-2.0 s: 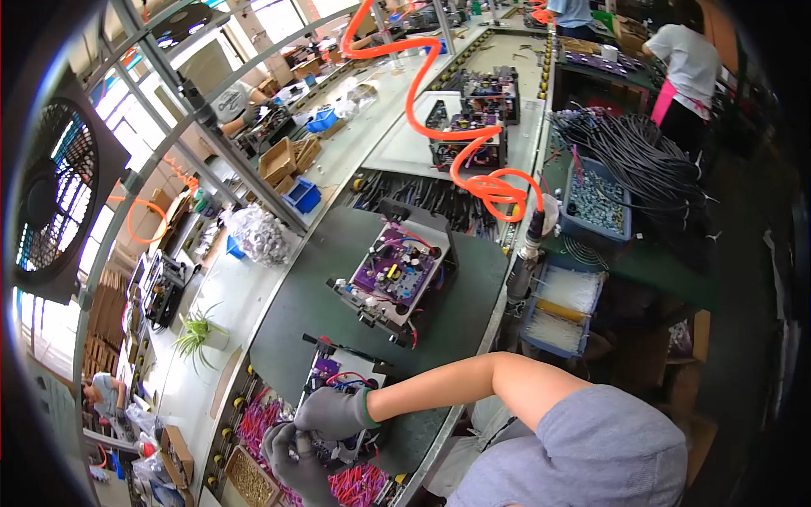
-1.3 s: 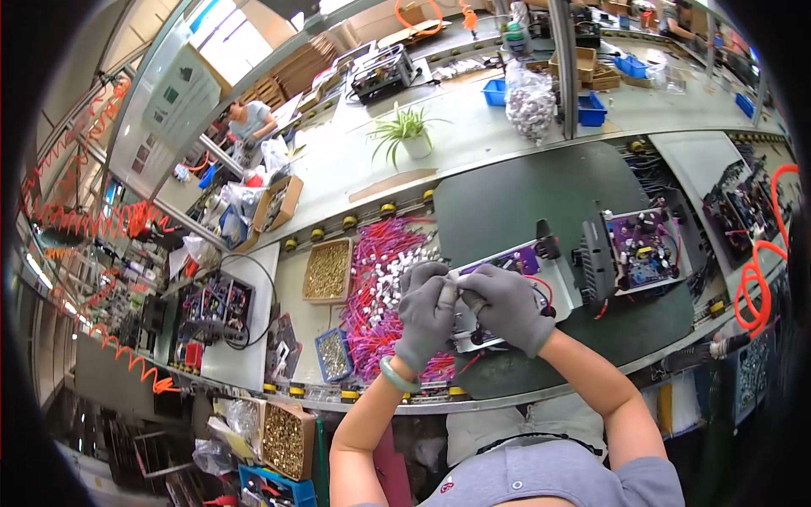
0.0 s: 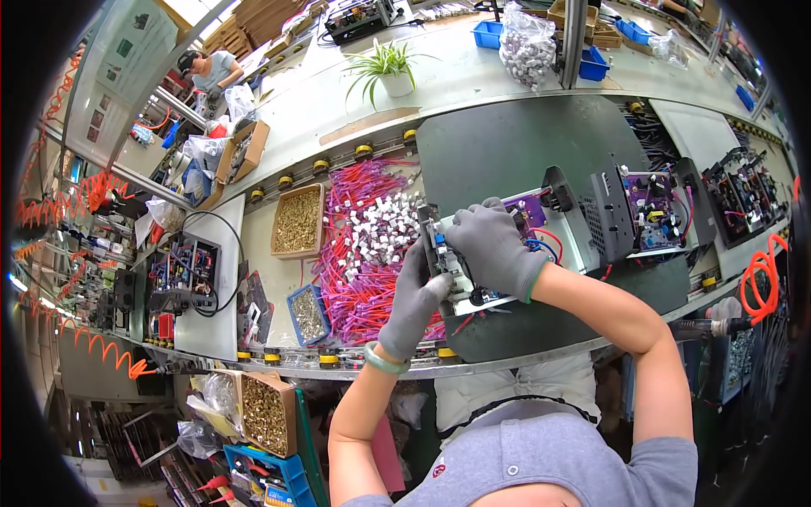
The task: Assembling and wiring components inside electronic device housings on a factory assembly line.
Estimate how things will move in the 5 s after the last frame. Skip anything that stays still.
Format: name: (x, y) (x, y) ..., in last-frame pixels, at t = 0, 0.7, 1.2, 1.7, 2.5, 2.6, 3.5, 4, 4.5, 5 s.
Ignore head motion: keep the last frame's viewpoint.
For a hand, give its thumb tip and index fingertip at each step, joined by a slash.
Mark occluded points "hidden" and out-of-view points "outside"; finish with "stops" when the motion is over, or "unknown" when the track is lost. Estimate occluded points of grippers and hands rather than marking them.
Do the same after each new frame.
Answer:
short wire with white plug: hidden hidden hidden hidden hidden hidden (424, 230) (519, 231) (525, 216) (529, 223)
left hand: (446, 284)/(437, 238) (432, 274)/(440, 251) (404, 258)/(394, 251) (351, 264)/(358, 264) (437, 252)/(427, 247) (437, 251)/(428, 248) (431, 243)/(442, 233) (498, 227)/(510, 210) (480, 237)/(475, 231) (470, 243)/(467, 239)
right hand: (467, 248)/(460, 245) (474, 248)/(468, 243) (594, 221)/(588, 201) (599, 226)/(585, 203) (564, 246)/(557, 233) (565, 246)/(558, 232) (464, 291)/(469, 266) (525, 231)/(516, 233) (548, 224)/(542, 205) (545, 221)/(542, 206)

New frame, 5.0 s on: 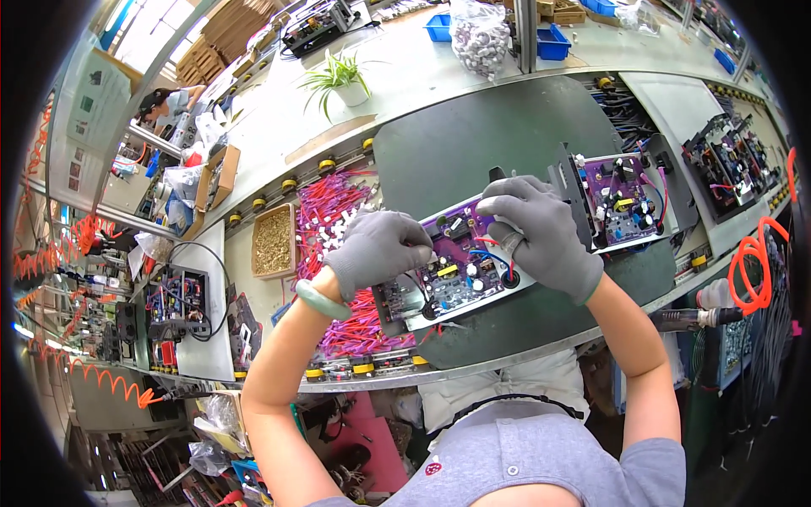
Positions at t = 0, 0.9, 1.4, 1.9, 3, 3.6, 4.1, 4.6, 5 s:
left hand: (422, 255)/(422, 249) (416, 262)/(401, 255) (382, 237)/(380, 231) (364, 248)/(359, 246) (404, 279)/(390, 244) (350, 282)/(359, 258) (367, 303)/(376, 297) (379, 295)/(384, 292) (367, 233)/(356, 229)
right hand: (493, 226)/(487, 211) (490, 227)/(485, 213) (386, 252)/(389, 237) (387, 258)/(385, 255) (417, 244)/(417, 241) (454, 237)/(443, 223) (547, 221)/(544, 205) (552, 238)/(541, 205) (547, 238)/(536, 199)

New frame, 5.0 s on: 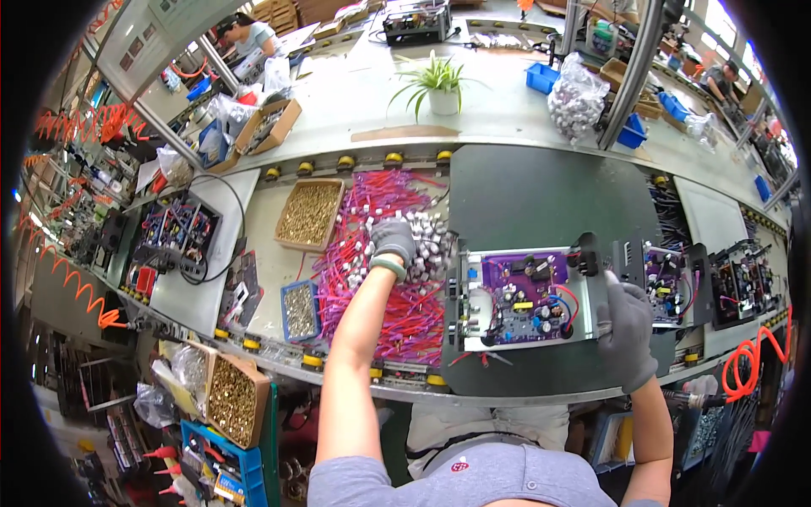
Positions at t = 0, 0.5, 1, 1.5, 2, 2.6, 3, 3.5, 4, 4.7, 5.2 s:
purple jumper wire: hidden hidden hidden (377, 297) (568, 271) (577, 253) (559, 261) (556, 264) (557, 308) (564, 308) (546, 339)
red jumper wire: hidden hidden hidden (373, 301) (544, 282) (536, 267) (536, 270) (536, 276) (531, 287) (540, 277) (532, 289)
left hand: (415, 240)/(404, 231) (390, 207)/(383, 200) (421, 340)/(423, 322) (381, 299)/(384, 299) (552, 290)/(560, 279) (542, 281)/(538, 275) (540, 288)/(535, 283) (537, 296)/(530, 289) (535, 305)/(530, 300) (538, 299)/(529, 290) (533, 306)/(524, 300)
right hand: (608, 305)/(612, 270) (603, 322)/(609, 282) (608, 306)/(614, 274) (607, 312)/(617, 278) (542, 311)/(537, 288) (565, 283)/(567, 273) (557, 290)/(560, 283) (556, 291)/(559, 283) (562, 299)/(558, 297) (573, 304)/(566, 295) (553, 300)/(554, 295)

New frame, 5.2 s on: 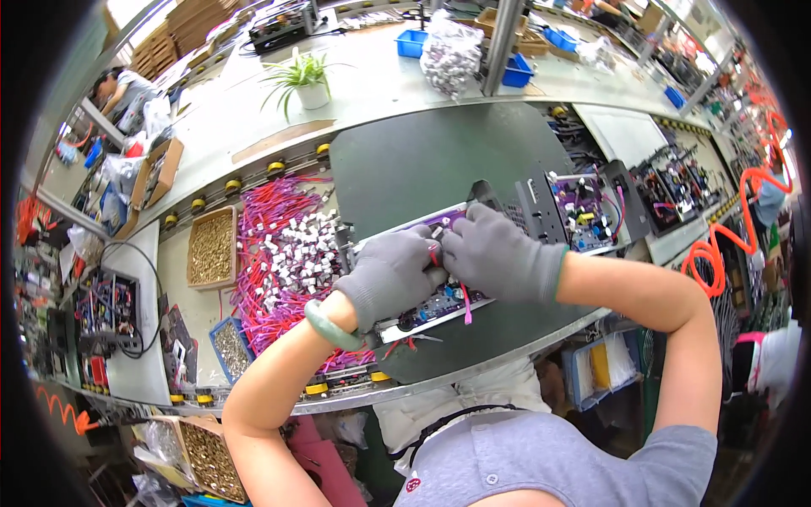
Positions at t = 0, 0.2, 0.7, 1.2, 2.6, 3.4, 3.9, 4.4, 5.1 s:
purple jumper wire: (466, 302) (470, 285) (467, 228) (451, 228) (448, 203) (467, 214) (482, 215) (473, 216) (458, 216)
red jumper wire: (433, 256) (433, 256) (429, 221) (443, 245) (452, 217) (470, 222) (473, 221) hidden hidden
left hand: (440, 273)/(429, 269) (441, 274)/(434, 270) (440, 243)/(437, 236) (438, 256)/(432, 245) (461, 219)/(453, 220) (465, 228)/(458, 228) (463, 225)/(454, 222) (471, 228)/(466, 222) (454, 218)/(445, 221)
right hand: (459, 260)/(459, 254) (462, 255)/(461, 253) (461, 240)/(459, 233) (459, 241)/(462, 235) (492, 215)/(491, 186) (499, 223)/(488, 190) (497, 220)/(486, 184) (486, 221)/(486, 197) (487, 224)/(479, 193)

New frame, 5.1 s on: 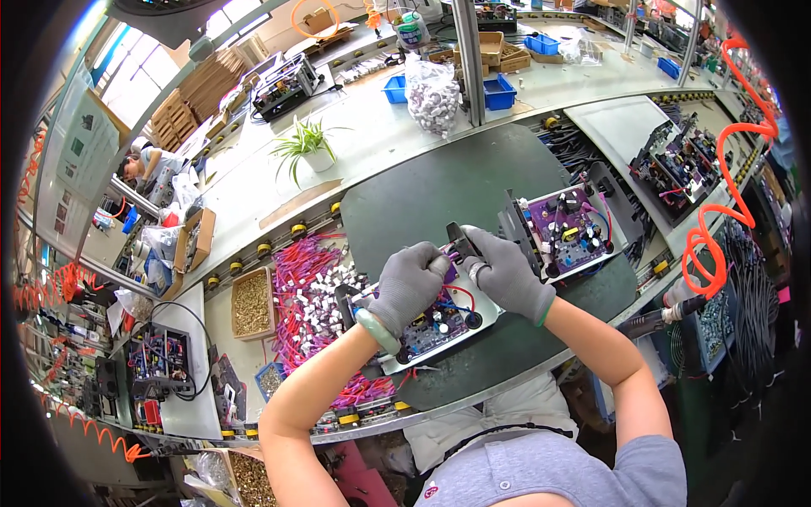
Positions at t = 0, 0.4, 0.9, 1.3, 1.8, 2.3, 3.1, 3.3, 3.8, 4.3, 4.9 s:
metal device housing with purple circuit board: (421, 317) (421, 317) (421, 317) (421, 317) (421, 317) (421, 317) (310, 344) stops
metal device housing with purple circuit board: (566, 229) (566, 229) (566, 229) (566, 229) (566, 229) (559, 238) (467, 283) stops
dark green conveyor pallet: (479, 260) (479, 260) (479, 260) (479, 260) (479, 260) (479, 261) (414, 280) stops
purple jumper wire: (446, 255) hidden hidden hidden hidden hidden (324, 316) stops
left hand: (442, 258)/(437, 261) (436, 263)/(431, 268) (441, 265)/(436, 268) (439, 265)/(431, 264) (437, 263)/(424, 263) (534, 282)/(525, 237) (424, 304)/(391, 315) (423, 302)/(390, 318) (425, 300)/(391, 318) (429, 299)/(394, 314) (422, 299)/(391, 311)
right hand: (472, 258)/(461, 231) (471, 260)/(459, 232) (469, 261)/(461, 230) (465, 262)/(459, 230) (455, 262)/(453, 231) (603, 214)/(603, 209) (477, 207)/(458, 205) (469, 227)/(446, 211) (466, 230)/(457, 229) (490, 231)/(494, 229) (487, 238)/(488, 235)

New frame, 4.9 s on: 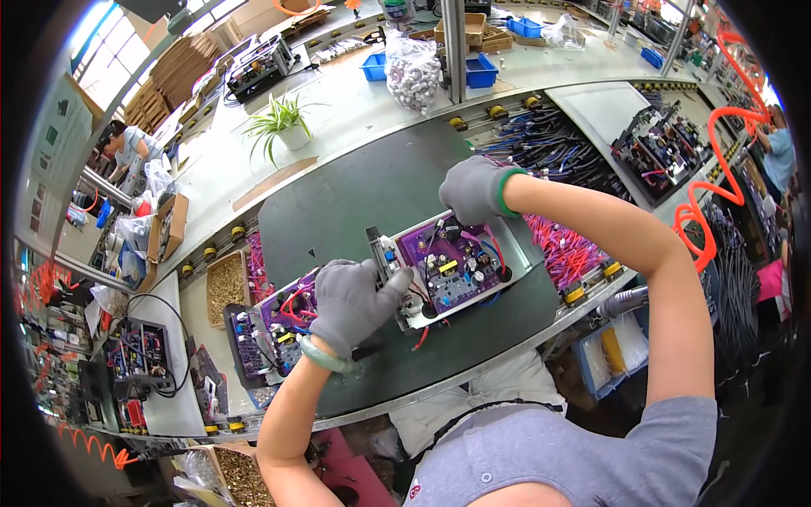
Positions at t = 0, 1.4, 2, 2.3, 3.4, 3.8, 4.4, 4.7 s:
left hand: (404, 275)/(372, 290) (498, 311)/(490, 277) (498, 312)/(494, 282) (497, 314)/(488, 283) (502, 323)/(496, 298) (498, 325)/(494, 300) (473, 358)/(469, 336) (386, 269)/(383, 243)
right hand: (468, 213)/(468, 210) (483, 239)/(491, 240) (473, 252)/(478, 249) (482, 252)/(479, 246) (491, 235)/(491, 232) (495, 239)/(497, 237) (447, 265)/(445, 249) (429, 322)/(420, 311)

